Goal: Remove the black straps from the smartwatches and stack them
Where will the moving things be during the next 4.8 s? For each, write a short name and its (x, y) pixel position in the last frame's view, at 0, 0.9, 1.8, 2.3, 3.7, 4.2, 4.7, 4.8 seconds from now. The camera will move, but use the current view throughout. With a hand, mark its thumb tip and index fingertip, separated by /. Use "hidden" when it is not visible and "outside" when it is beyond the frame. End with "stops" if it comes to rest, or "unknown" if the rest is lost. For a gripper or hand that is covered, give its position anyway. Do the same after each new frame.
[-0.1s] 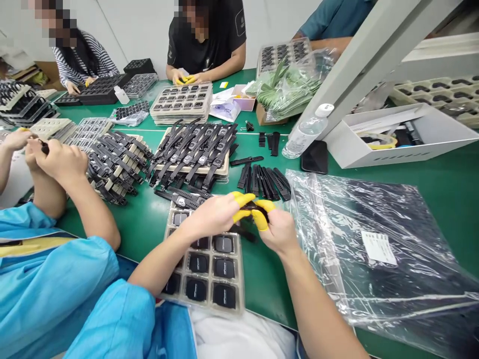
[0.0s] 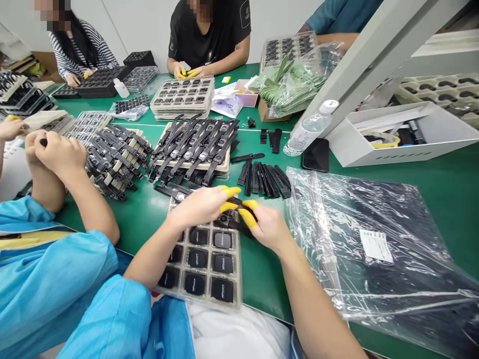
black smartwatch: (234, 201) (201, 199) (202, 213) (201, 213) hidden hidden hidden hidden
black smartwatch: (181, 213) (181, 213) (181, 213) (177, 210) (236, 191) (241, 198) stops
black watch strap: (249, 211) (221, 212) (223, 224) (222, 224) hidden hidden hidden hidden
pair of black watch straps: hidden hidden (286, 181) (290, 180) (251, 218) (250, 213) stops
left hand: (233, 205)/(243, 194) (181, 204)/(187, 204) (186, 203)/(184, 202) (175, 217)/(180, 213) (237, 195)/(244, 186) (229, 202)/(252, 193) stops
right hand: (241, 210)/(239, 208) (221, 218)/(221, 217) (221, 223)/(224, 223) (292, 189)/(294, 177) (248, 199)/(243, 212) (242, 201)/(242, 209) (244, 200)/(244, 206) (244, 200)/(244, 205)

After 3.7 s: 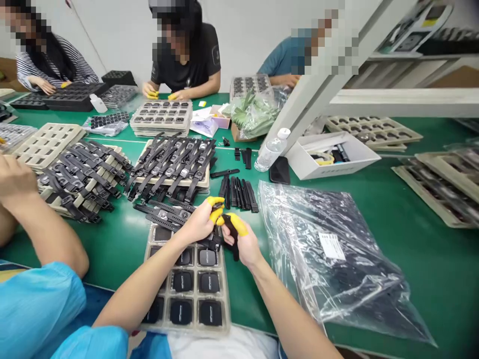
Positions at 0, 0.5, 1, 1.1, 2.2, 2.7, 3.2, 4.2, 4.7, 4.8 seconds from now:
black smartwatch: (217, 208) (222, 215) (222, 214) (223, 213) (223, 219) (227, 218) (215, 210) (194, 194) (182, 189) (186, 189)
pair of black watch straps: (233, 235) (232, 230) (231, 227) (231, 228) (231, 231) (231, 235) (231, 240) (222, 221) (217, 222) (221, 220)
left hand: (219, 212)/(224, 202) (212, 219)/(232, 210) (212, 217)/(230, 209) (214, 216)/(231, 208) (222, 227)/(230, 218) (225, 224)/(232, 215) (226, 215)/(222, 208) (206, 192)/(195, 192) (191, 186)/(182, 187) (196, 187)/(190, 186)
right hand: (229, 216)/(225, 228) (223, 219)/(224, 226) (225, 217)/(225, 223) (226, 217)/(225, 221) (224, 216)/(231, 215) unknown

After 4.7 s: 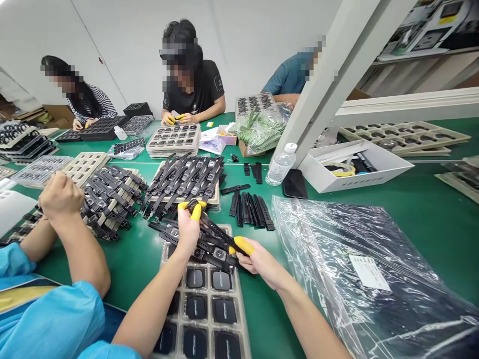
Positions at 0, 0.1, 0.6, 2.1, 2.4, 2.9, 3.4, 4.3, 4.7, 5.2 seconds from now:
black smartwatch: (192, 207) (196, 207) (231, 235) (236, 231) (236, 236) (235, 228) (209, 229) (175, 250) stops
pair of black watch straps: (228, 240) (234, 239) (245, 252) (245, 243) (244, 248) (247, 242) (245, 239) (189, 252) (187, 248) (187, 248)
left hand: (201, 203)/(193, 204) (206, 204)/(200, 204) (226, 237)/(244, 227) (233, 235)/(245, 224) (234, 239)/(245, 229) (235, 233)/(241, 217) (187, 224)/(191, 225) (164, 247)/(166, 249) (159, 241)/(157, 239) (218, 286)/(217, 285)
right hand: (231, 238)/(237, 248) (236, 232)/(240, 242) (231, 236)/(234, 244) (239, 231)/(244, 239) (237, 233)/(242, 240) (238, 231)/(240, 235) (231, 241)/(231, 244) (269, 227)/(265, 219) (271, 225)/(275, 219) (275, 223)/(275, 219)

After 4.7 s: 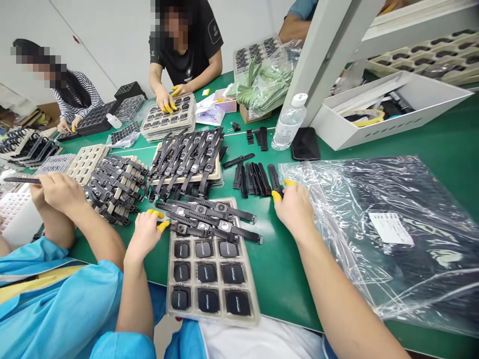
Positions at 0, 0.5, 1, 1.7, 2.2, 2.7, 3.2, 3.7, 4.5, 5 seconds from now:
black smartwatch: (228, 249) (228, 249) (229, 239) (229, 209) (231, 208) (232, 209) (231, 208) (232, 211) (227, 206) (193, 186)
pair of black watch straps: (275, 179) (278, 183) (267, 196) (242, 223) (243, 220) (247, 222) (244, 220) (247, 222) (249, 218) (224, 205)
left hand: (166, 222)/(164, 221) (225, 256)/(225, 254) (227, 238)/(227, 238) (225, 211)/(240, 200) (228, 212)/(239, 197) (228, 213)/(237, 203) (227, 211)/(238, 203) (229, 212)/(239, 204) (231, 211)/(233, 199) (200, 185)/(195, 186)

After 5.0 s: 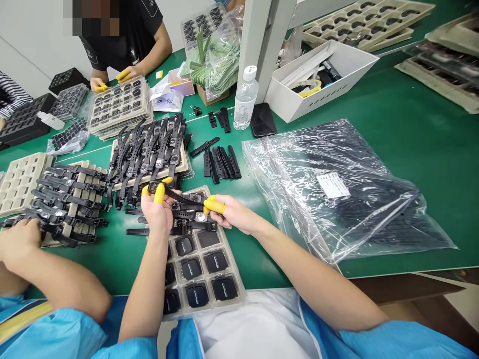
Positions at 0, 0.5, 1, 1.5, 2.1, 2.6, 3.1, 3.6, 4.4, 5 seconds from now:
black smartwatch: (156, 187) (180, 189) (201, 199) (199, 198) (201, 200) (205, 201) (201, 206) (184, 199) (207, 240) (207, 241)
pair of black watch straps: (191, 201) (222, 194) (216, 211) (219, 208) (217, 212) (217, 213) (215, 221) (207, 201) (217, 242) (225, 245)
left hand: (164, 184)/(161, 185) (188, 189)/(187, 179) (200, 203)/(211, 189) (200, 200)/(207, 188) (200, 204)/(210, 190) (203, 207)/(212, 190) (207, 211)/(212, 191) (181, 205)/(183, 184) (189, 237)/(193, 234) (182, 253)/(184, 248)
right hand: (201, 202)/(208, 212) (212, 186)/(218, 189) (203, 206)/(209, 208) (207, 198)/(211, 202) (204, 204)/(208, 206) (206, 202)/(211, 205) (205, 202)/(210, 207) (208, 205)/(209, 203) (233, 246)/(242, 242) (237, 180)/(238, 176)

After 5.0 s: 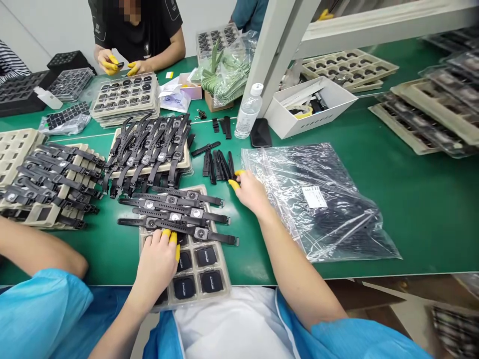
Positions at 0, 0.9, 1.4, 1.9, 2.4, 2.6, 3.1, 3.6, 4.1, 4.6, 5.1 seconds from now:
black smartwatch: (178, 238) (198, 186) (202, 195) (204, 192) stops
pair of black watch straps: (233, 169) (220, 200) (215, 207) (218, 205) (216, 204) stops
left hand: (175, 245)/(176, 240) (200, 192)/(203, 181) (197, 198)/(211, 187) (203, 197)/(211, 184) (203, 199)/(212, 190) (201, 200)/(210, 191) (201, 201)/(209, 193) (201, 200)/(211, 193) (201, 199)/(211, 195) (204, 202)/(212, 193) (204, 198)/(212, 190)
right hand: (233, 182)/(234, 179) (218, 185)/(218, 189) (204, 195)/(207, 202) (208, 189)/(211, 192) (207, 189)/(211, 191) (206, 190)/(210, 191) (204, 191)/(209, 192) (205, 191)/(210, 191) (203, 193)/(209, 193) (206, 190)/(211, 191) (208, 190)/(212, 190)

